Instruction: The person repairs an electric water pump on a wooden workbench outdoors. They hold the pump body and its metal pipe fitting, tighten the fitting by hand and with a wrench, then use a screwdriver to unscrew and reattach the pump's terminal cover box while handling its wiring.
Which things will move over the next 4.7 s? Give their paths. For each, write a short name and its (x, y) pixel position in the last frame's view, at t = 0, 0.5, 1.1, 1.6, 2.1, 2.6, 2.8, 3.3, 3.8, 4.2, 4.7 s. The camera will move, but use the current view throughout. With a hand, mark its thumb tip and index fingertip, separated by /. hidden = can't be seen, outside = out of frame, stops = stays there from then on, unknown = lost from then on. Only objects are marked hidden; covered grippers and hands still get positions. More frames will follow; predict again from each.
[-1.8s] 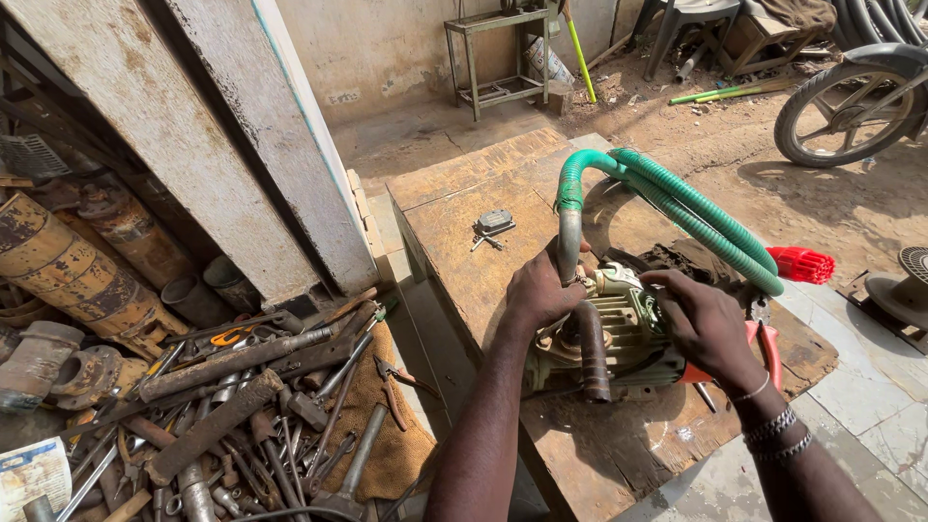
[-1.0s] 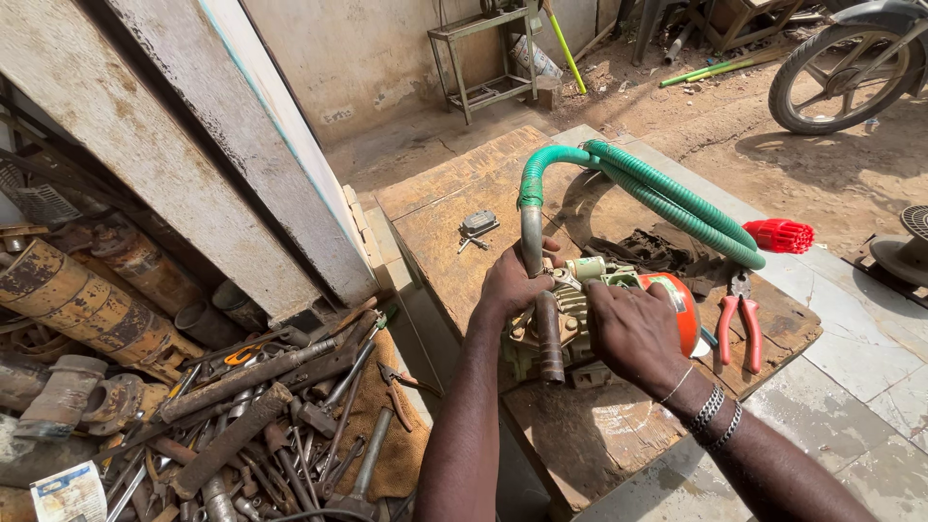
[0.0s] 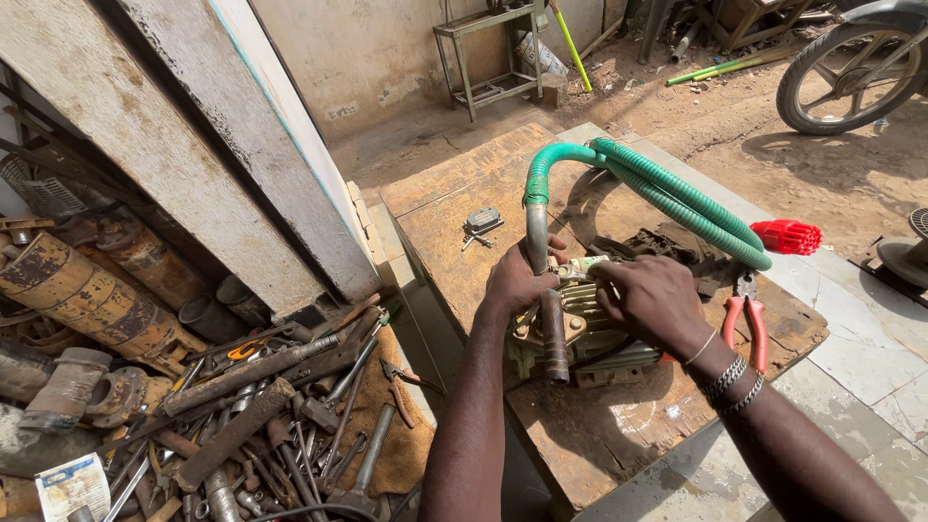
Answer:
small steel open-end wrench: (583, 276) (587, 271) (580, 276) (579, 265) (608, 259) (578, 265) (578, 279) (578, 267) (591, 265) (580, 267) (580, 266)
left hand: (554, 283)/(559, 246) (552, 283)/(555, 246) (552, 285)/(551, 229) (550, 285)/(552, 232) (553, 283)/(552, 231) (557, 285)/(555, 232) (563, 283)/(559, 236) (561, 278)/(556, 238) (565, 277)/(559, 236) (563, 277)/(556, 231) (557, 253)/(536, 250)
right hand: (600, 283)/(598, 274) (609, 273)/(599, 263) (600, 294)/(604, 283) (600, 262)/(584, 254) (622, 265)/(622, 261) (594, 264)/(582, 259) (592, 299)/(603, 297) (600, 263)/(586, 253) (606, 266)/(610, 261) (593, 255)/(595, 249) (591, 269)/(581, 244)

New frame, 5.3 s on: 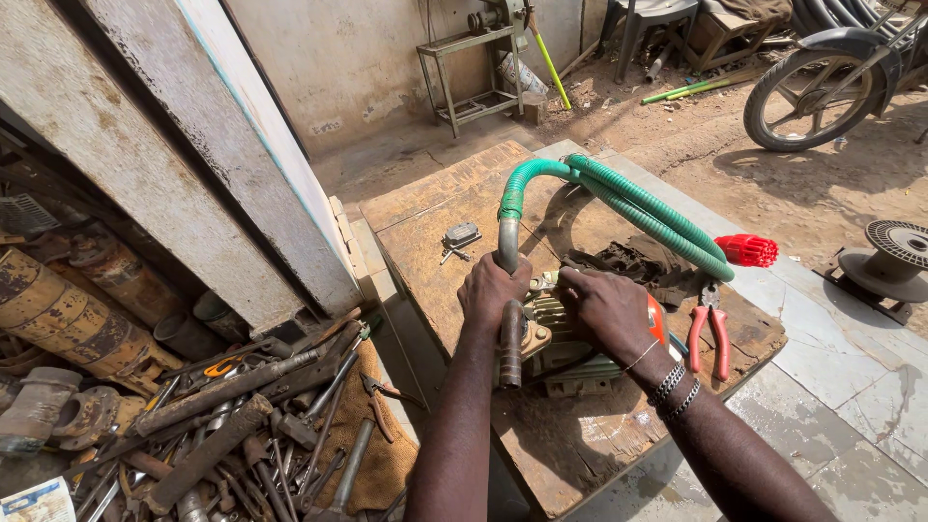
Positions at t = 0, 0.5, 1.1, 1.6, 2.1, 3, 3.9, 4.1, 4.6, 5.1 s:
green and orange electric water pump with attached hose: (568, 334) (576, 333) (577, 333) (572, 338) (572, 334) (580, 335) (578, 339) (581, 336) (547, 350) (562, 335)
small steel open-end wrench: (551, 283) (552, 276) (545, 282) (554, 286) (552, 280) (544, 274) (545, 279) (556, 249) (481, 240) (478, 308)
left hand: (526, 263)/(502, 265) (526, 261)/(501, 264) (526, 260)/(501, 264) (527, 263)/(505, 264) (533, 264)/(505, 262) (530, 266)/(508, 263) (530, 264)/(513, 269) (535, 263)/(516, 267) (492, 263)/(498, 249) (465, 319)/(467, 293)
right hand: (564, 292)/(568, 287) (559, 277)/(557, 268) (544, 283)/(560, 270) (544, 290)/(563, 283) (557, 278)/(563, 270) (547, 283)/(554, 261) (552, 288)/(584, 277) (553, 239)/(580, 249) (493, 272)/(489, 266) (555, 299)/(565, 275)

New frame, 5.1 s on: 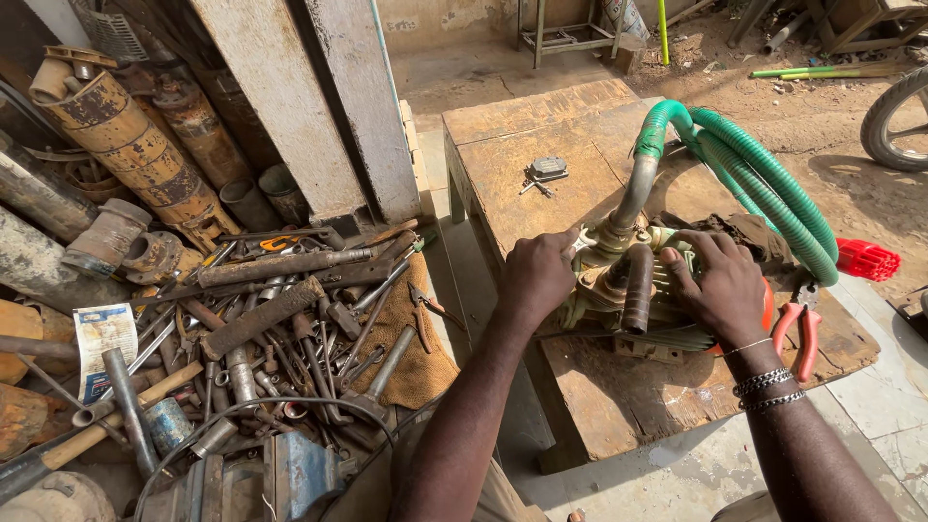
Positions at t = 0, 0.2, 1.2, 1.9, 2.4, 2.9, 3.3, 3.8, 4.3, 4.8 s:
green and orange electric water pump with attached hose: (661, 293) (661, 293) (686, 289) (685, 286) (681, 299) stops
small steel open-end wrench: (579, 244) (579, 243) (578, 239) (575, 222) (578, 238) (578, 240) (577, 241) (586, 242) (583, 229) (583, 243)
left hand: (562, 251)/(570, 226) (566, 249)/(573, 229) (567, 234)/(575, 228) (579, 226)/(583, 211) (564, 250)/(568, 238) (571, 261)/(575, 228) (564, 253)/(574, 232) (578, 238)/(579, 230) (574, 234)/(590, 228) (564, 259)/(576, 234)
right hand: (664, 255)/(680, 233) (664, 257)/(680, 236) (583, 300)/(631, 241) (597, 242)/(614, 255) (620, 269)/(664, 217) (590, 269)/(640, 203) (588, 265)/(644, 204) (591, 265)/(640, 205) (606, 277)/(645, 205) (601, 275)/(643, 204)

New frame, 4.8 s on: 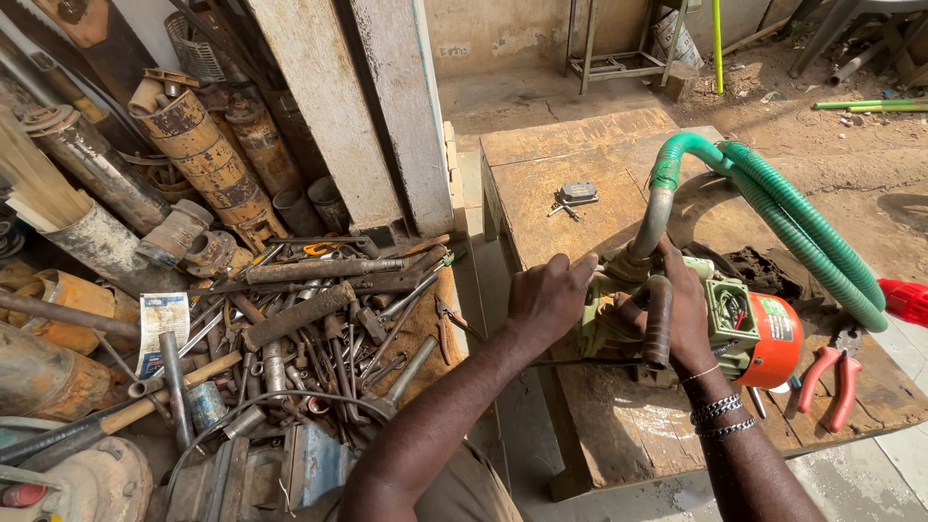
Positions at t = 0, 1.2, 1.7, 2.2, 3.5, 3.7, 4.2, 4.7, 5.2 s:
green and orange electric water pump with attached hose: (696, 325) (698, 323) (697, 317) (694, 309) (700, 320) (701, 320) (697, 315) (694, 304) (692, 278)
small steel open-end wrench: (599, 267) (599, 275) (601, 260) (585, 235) hidden hidden hidden (597, 261) (587, 255)
left hand: (579, 281)/(593, 257) (582, 285)/(595, 258) (589, 270)/(603, 256) (576, 246)/(597, 233) (584, 282)/(599, 248) (582, 284)/(599, 250) (590, 279)/(599, 253) (565, 263)/(602, 255) (576, 253)/(606, 257)
right hand: (614, 299)/(661, 232) (611, 303)/(637, 290) (617, 307)/(658, 230) (615, 309)/(659, 231) (619, 307)/(658, 230) stops

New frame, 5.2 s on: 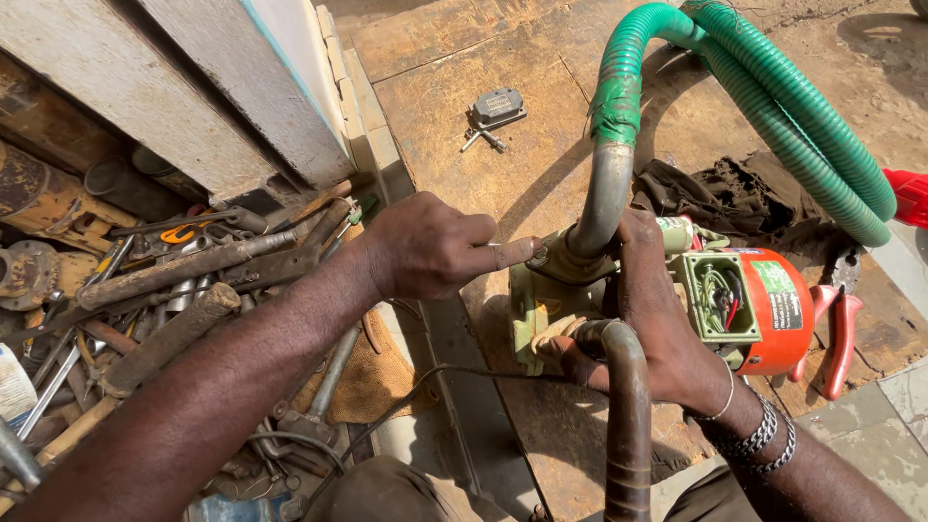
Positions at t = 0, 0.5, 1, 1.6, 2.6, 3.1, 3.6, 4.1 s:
green and orange electric water pump with attached hose: (673, 304) (679, 310) (671, 356) (684, 359) (711, 355) (718, 351) (714, 354) (651, 404)
small steel open-end wrench: (510, 248) (527, 240) (529, 241) (531, 242) (528, 227) (537, 217) (545, 216) (462, 250)
left hand: (493, 246)/(537, 246) (492, 240)/(540, 235) (508, 286)/(523, 233) (516, 271)/(511, 228) (507, 261)/(512, 229) (494, 247)/(528, 204) (519, 223)/(549, 195) (474, 260)/(473, 238)
right hand: (566, 372)/(605, 206) (551, 347)/(608, 200) (562, 333)/(608, 203) (556, 326)/(615, 211) (530, 299)/(576, 313) (525, 302)/(572, 310) (524, 286)/(570, 297) (724, 343)/(753, 277)

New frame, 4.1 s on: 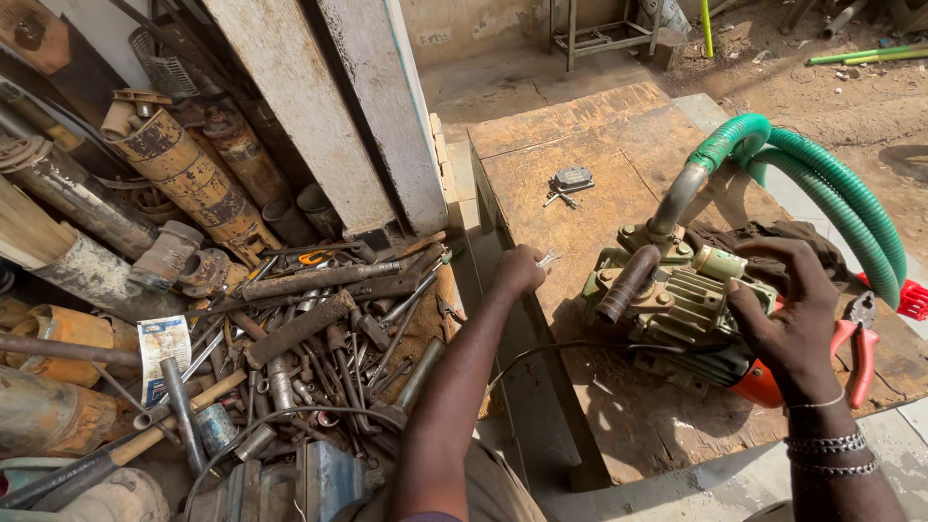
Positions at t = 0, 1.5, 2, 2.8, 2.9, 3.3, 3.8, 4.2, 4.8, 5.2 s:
green and orange electric water pump with attached hose: (684, 313) (667, 314) (666, 317) (664, 313) (668, 309) (671, 313) (669, 316) (669, 316) (684, 333) (682, 337)
small steel open-end wrench: (547, 262) (559, 199) hidden hidden hidden hidden hidden hidden hidden hidden
gray terminal box cover: (573, 178) (573, 178) (579, 174) (677, 290) (690, 294) (685, 303) stops
left hand: (556, 269)/(555, 256) (571, 205)/(560, 196) (576, 184)/(567, 153) (683, 319)/(662, 265) (708, 317)/(688, 264) (696, 335)/(688, 279) (700, 329)/(683, 277) (623, 294)/(602, 256) (539, 197)/(557, 189) (547, 190)/(552, 189)
right hand: (731, 281)/(748, 246) (703, 396)/(749, 364) (708, 397)/(751, 372) (704, 398)/(749, 367) (704, 398)/(748, 367) (705, 398)/(751, 367) (812, 353)/(819, 335) (789, 348)/(808, 328) (771, 376)/(774, 370) (764, 371)/(765, 365)

